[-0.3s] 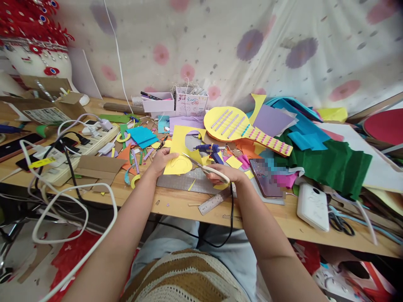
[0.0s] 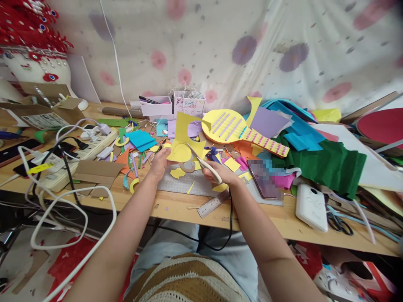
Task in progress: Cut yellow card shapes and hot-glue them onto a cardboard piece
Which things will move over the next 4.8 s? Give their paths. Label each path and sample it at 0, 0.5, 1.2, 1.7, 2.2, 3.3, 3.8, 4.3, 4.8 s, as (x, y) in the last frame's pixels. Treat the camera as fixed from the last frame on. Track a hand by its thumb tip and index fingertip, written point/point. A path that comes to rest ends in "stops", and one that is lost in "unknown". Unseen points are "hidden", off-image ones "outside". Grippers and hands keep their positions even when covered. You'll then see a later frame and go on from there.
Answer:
white-handled scissors: (203, 163) (201, 164) (201, 163) (202, 164) (202, 165) (200, 166) (211, 154) (216, 153) (213, 157)
yellow card sheet with round cutouts: (185, 138) (193, 140) (195, 140) (194, 142) (196, 144) (195, 146) (210, 135) (217, 132) (214, 141)
left hand: (173, 149)/(176, 151) (180, 152)/(177, 152) (181, 154)/(177, 156) (179, 154)/(176, 155) (178, 156)/(175, 156) (177, 150)/(175, 150) (189, 136)/(186, 138) (195, 133)/(191, 137) (193, 141)/(189, 141)
right hand: (202, 170)/(206, 171) (202, 168)/(202, 174) (199, 169)/(203, 173) (199, 169)/(203, 173) (200, 170)/(205, 174) (200, 162)/(192, 177) (219, 150)/(197, 166) (221, 156)/(208, 163) (214, 163)/(213, 170)

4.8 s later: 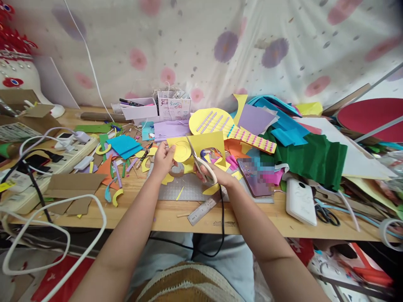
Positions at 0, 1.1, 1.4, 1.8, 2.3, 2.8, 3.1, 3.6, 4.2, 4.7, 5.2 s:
white-handled scissors: (200, 161) (198, 162) (198, 163) (198, 165) (198, 166) (199, 167) stops
yellow card sheet with round cutouts: (200, 144) (200, 149) (199, 149) (197, 154) (196, 154) (195, 156) (195, 157) (195, 159) (194, 162) (192, 159) (191, 160)
left hand: (177, 146)/(174, 146) (178, 148)/(175, 148) (177, 148)/(175, 149) (173, 148)/(171, 152) (173, 146)/(171, 151) (172, 147)/(172, 151) (174, 148)/(171, 151) (178, 150)/(175, 153) (180, 152)/(177, 156) (180, 151)/(177, 156) (177, 150)/(172, 158)
right hand: (200, 168)/(201, 174) (197, 168)/(200, 173) (197, 170)/(201, 174) (197, 171)/(200, 174) (195, 173)/(199, 175) (195, 174)/(200, 177) (197, 173)/(205, 178) (201, 171)/(199, 181) (201, 174)/(199, 182) (201, 174)/(204, 179) (201, 176)/(206, 180)

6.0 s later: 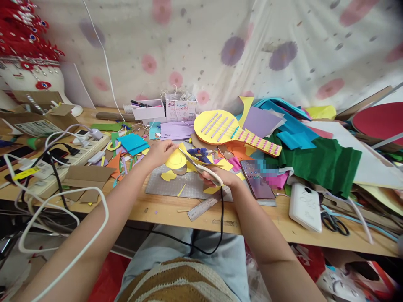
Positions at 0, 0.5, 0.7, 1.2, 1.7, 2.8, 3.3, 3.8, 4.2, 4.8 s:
white-handled scissors: (201, 167) (200, 167) (200, 168) (193, 166) (192, 167) (221, 140) (226, 155) (217, 172) (201, 173) (194, 169)
yellow card sheet with round cutouts: (192, 156) (191, 156) (192, 157) (193, 157) (194, 160) (191, 180) stops
yellow card circle: hidden hidden hidden (177, 152) (172, 151) (166, 157) (172, 157) (178, 158) (185, 153) (182, 148)
left hand: (177, 146)/(171, 153) (177, 145)/(169, 152) (177, 145)/(170, 152) (179, 148)/(176, 148) (176, 151)/(171, 144) (170, 158)/(166, 149) unknown
right hand: (202, 174)/(206, 179) (198, 174)/(207, 180) (198, 174)/(207, 179) (190, 169)/(196, 178) (189, 173)/(197, 182) (211, 156)/(220, 152) (213, 165)/(222, 164) (216, 179)/(223, 189) (199, 178)/(205, 188) (195, 170)/(195, 182)

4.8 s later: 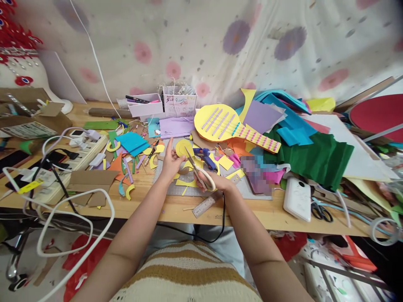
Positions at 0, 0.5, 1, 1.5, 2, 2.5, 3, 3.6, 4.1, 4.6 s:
white-handled scissors: (197, 170) (202, 170) (203, 168) (203, 167) (204, 166) (206, 168) (209, 170) (214, 173) (208, 175) (206, 173)
yellow card circle: (184, 149) (185, 148) (186, 146) (186, 147) (188, 147) (188, 149) (190, 151) (182, 155) (175, 157) (182, 160)
left hand: (187, 155)/(173, 137) (185, 155)/(173, 140) (187, 153)/(174, 139) (188, 153)/(175, 140) (189, 153)/(175, 141) (189, 155)/(175, 143) (187, 152)/(181, 149) (179, 151)/(178, 151) (171, 151)/(174, 149) (181, 154)/(182, 154)
right hand: (198, 173)/(198, 182) (203, 176)/(207, 181) (203, 172)/(207, 178) (202, 173)/(208, 177) (204, 172)/(207, 175) (204, 173)/(208, 176) (208, 175)/(213, 178) (217, 182)/(222, 185) (211, 184)/(216, 187) (205, 180)/(212, 184)

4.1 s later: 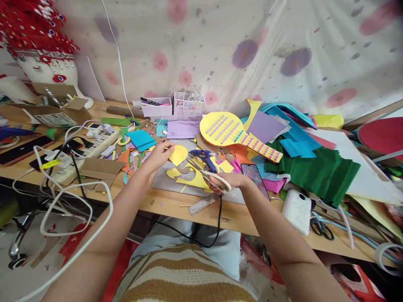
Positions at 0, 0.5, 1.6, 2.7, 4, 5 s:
yellow card circle: (178, 154) (184, 158) (184, 160) (186, 158) (184, 158) (186, 155)
left hand: (175, 148)/(178, 148) (184, 152)/(185, 153) (184, 153)/(184, 155) (186, 152)/(188, 154) (183, 151)/(185, 152) (182, 150)/(183, 150)
right hand: (209, 181)/(214, 187) (203, 177)/(210, 183) (201, 181)/(208, 185) (205, 177)/(211, 183) (203, 171)/(210, 176) (201, 176)/(208, 180)

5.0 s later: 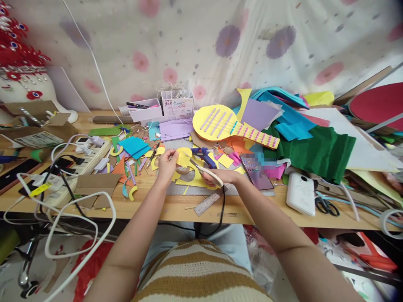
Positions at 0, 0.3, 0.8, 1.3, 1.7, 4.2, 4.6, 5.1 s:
left hand: (178, 152)/(179, 152) (184, 155)/(183, 155) (187, 157)/(183, 158) (187, 156)/(183, 158) (186, 156)/(183, 159) (185, 156)/(183, 157) (185, 155)/(182, 157) (183, 156)/(179, 154)

